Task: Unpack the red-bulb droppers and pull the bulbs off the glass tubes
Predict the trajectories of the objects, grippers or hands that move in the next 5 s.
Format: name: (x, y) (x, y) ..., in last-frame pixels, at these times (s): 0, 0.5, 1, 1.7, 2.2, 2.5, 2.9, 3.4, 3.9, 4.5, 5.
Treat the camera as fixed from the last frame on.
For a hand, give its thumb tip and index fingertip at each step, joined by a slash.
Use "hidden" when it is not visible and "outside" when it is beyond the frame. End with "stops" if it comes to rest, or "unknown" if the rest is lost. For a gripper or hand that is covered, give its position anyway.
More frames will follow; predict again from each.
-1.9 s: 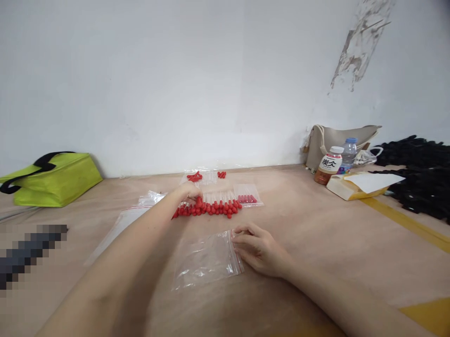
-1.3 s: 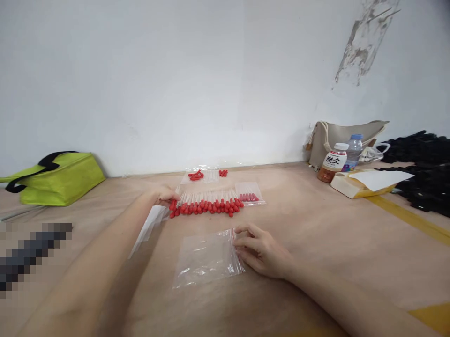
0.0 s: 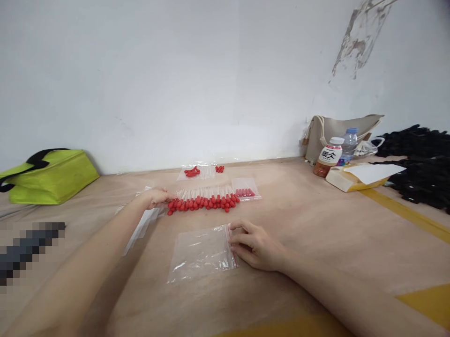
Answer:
clear zip bag: (202, 253) (202, 253) (202, 253) (201, 258) (127, 227) (127, 226) (111, 235) stops
clear zip bag: (245, 189) (245, 189) (245, 189) (245, 189) (245, 190) (247, 186) (254, 175) (217, 254) (205, 249) stops
right hand: (237, 248)/(230, 246) (237, 247)/(231, 246) (237, 247)/(230, 247) (241, 226)/(237, 223) (249, 188)/(255, 191) (252, 182)/(254, 182) (261, 170)/(265, 176) (218, 229)/(222, 226) (225, 240)/(229, 223) (222, 240)/(233, 223) (229, 241)/(226, 239)

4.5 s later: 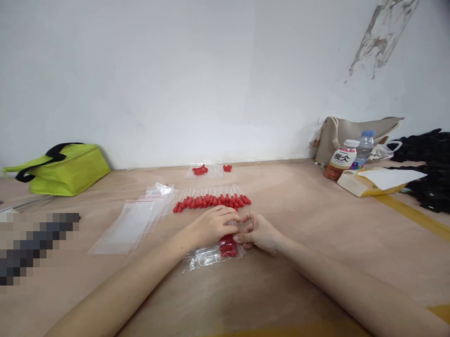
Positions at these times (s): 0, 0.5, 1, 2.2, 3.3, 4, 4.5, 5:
clear zip bag: (214, 249) (215, 247) (213, 248) (216, 244) (217, 238) stops
small bunch of red-bulb droppers: hidden hidden hidden hidden hidden (229, 233) (251, 219) (258, 189)
left hand: (235, 231)/(237, 234) (232, 226)/(235, 231) (234, 231)/(234, 233) (230, 225)/(234, 228) (214, 256)/(217, 223) (215, 254)/(221, 231) stops
right hand: (233, 239)/(243, 222) (239, 239)/(236, 238) (244, 235)/(241, 241) (242, 229)/(243, 239) (235, 246)/(229, 229) (235, 237)/(232, 236) (258, 219)/(252, 214) (258, 192)/(257, 187)

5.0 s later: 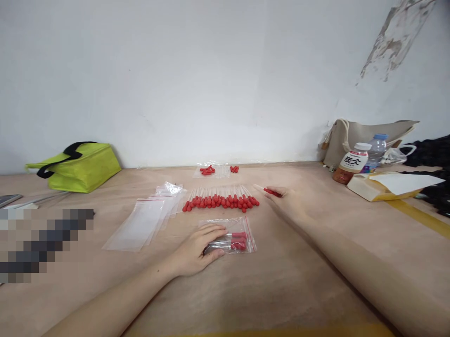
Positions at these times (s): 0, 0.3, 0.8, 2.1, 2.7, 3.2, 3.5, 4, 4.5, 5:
small bunch of red-bulb droppers: (267, 190) (258, 195) (254, 199) (255, 199) (255, 199) (255, 199) (255, 199) hidden hidden hidden
bunch of red-bulb droppers: (233, 242) (233, 242) (233, 242) (234, 244) (240, 233) (275, 217) (276, 184) (253, 197) (257, 197) (260, 195)
right hand: (267, 193)/(265, 189) (258, 200)/(256, 196) (256, 197)/(253, 199) (247, 252)/(238, 244) (245, 236)/(243, 226) (283, 213)/(282, 208) (275, 187)/(279, 184) (249, 200)/(250, 197) (253, 205)/(255, 194) (264, 203)/(256, 191)

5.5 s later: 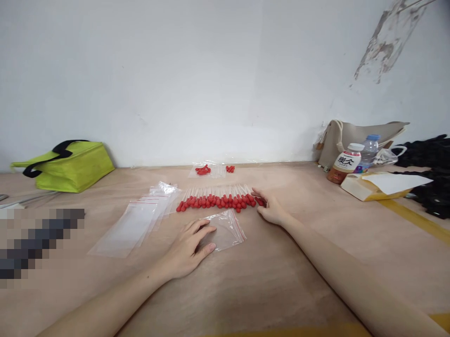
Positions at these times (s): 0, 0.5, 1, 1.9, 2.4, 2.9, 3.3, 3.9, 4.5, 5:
clear zip bag: (219, 231) (220, 232) (220, 232) (217, 228) (215, 241) (142, 215) (138, 221) (131, 221) stops
red rubber bulb: hidden hidden hidden hidden hidden hidden hidden (245, 195) (239, 192) (231, 220)
glass dropper tube: hidden hidden hidden hidden hidden hidden hidden hidden (237, 181) (237, 204)
left hand: (213, 245)/(217, 230) (213, 244)/(218, 230) (212, 245)/(217, 231) (226, 242)/(237, 226) (220, 228)/(213, 225) (137, 203)/(129, 201) (155, 221)/(159, 207) (215, 244)/(222, 233) (218, 239)/(225, 228) (234, 219)/(237, 222)
right hand: (260, 208)/(251, 189) (253, 201)/(248, 193) (254, 205)/(247, 196) (238, 230)/(239, 217) (242, 232)/(241, 219) (246, 232)/(242, 220) (246, 232)/(241, 220) (244, 201)/(243, 197) (242, 196)/(241, 198) (237, 233)/(231, 228)

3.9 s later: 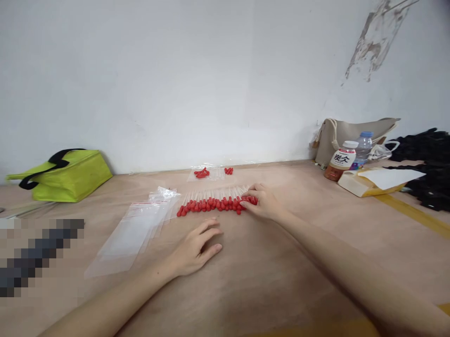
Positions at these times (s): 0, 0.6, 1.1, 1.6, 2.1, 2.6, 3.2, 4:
red rubber bulb: (245, 198) (239, 194) (232, 223) (224, 235) (209, 232) (183, 224) (182, 227) hidden
glass dropper tube: hidden (236, 184) (237, 207) (235, 233) (241, 224) (236, 220) (234, 228) (236, 229)
left hand: (217, 248)/(223, 236) (220, 243)/(226, 231) (235, 222)/(238, 225) (228, 238)/(230, 236) (210, 234)/(213, 234) (183, 230)/(184, 225) (187, 231)/(183, 222) (210, 238)/(210, 236)
right hand: (245, 203)/(243, 199) (242, 198)/(241, 200) (239, 236)/(232, 231) (238, 234)/(237, 236) (249, 226)/(244, 225) (240, 221)/(236, 223) (226, 241)/(231, 228) (252, 202)/(243, 198)

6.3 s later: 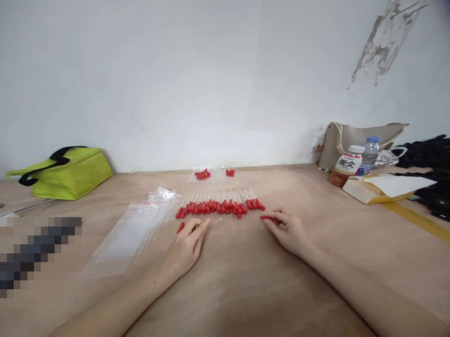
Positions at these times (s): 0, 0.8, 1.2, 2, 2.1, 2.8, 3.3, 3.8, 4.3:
red rubber bulb: (266, 217) (260, 219) stops
glass dropper tube: (214, 222) (230, 227) stops
red rubber bulb: hidden hidden (262, 206) (266, 196) (266, 191) (240, 240) (240, 248) (255, 232) (269, 214)
glass dropper tube: hidden hidden (254, 195) (254, 191) (253, 188) (225, 242) (228, 248) (221, 243) (213, 226)
left hand: (203, 232)/(212, 221) (238, 249)/(237, 236) (231, 241)/(226, 234) (216, 239)/(219, 234) (214, 238)/(217, 229) (220, 243)/(228, 239) (221, 247)/(227, 249) (209, 245)/(218, 238) (208, 228)/(212, 230)
right hand: (267, 220)/(262, 218) (257, 224)/(260, 221) (258, 221)/(259, 218) (265, 199)/(262, 197) (268, 196)/(266, 194) (246, 248)/(241, 235) (244, 246)/(242, 249) (258, 234)/(253, 233) (268, 216)/(269, 213)

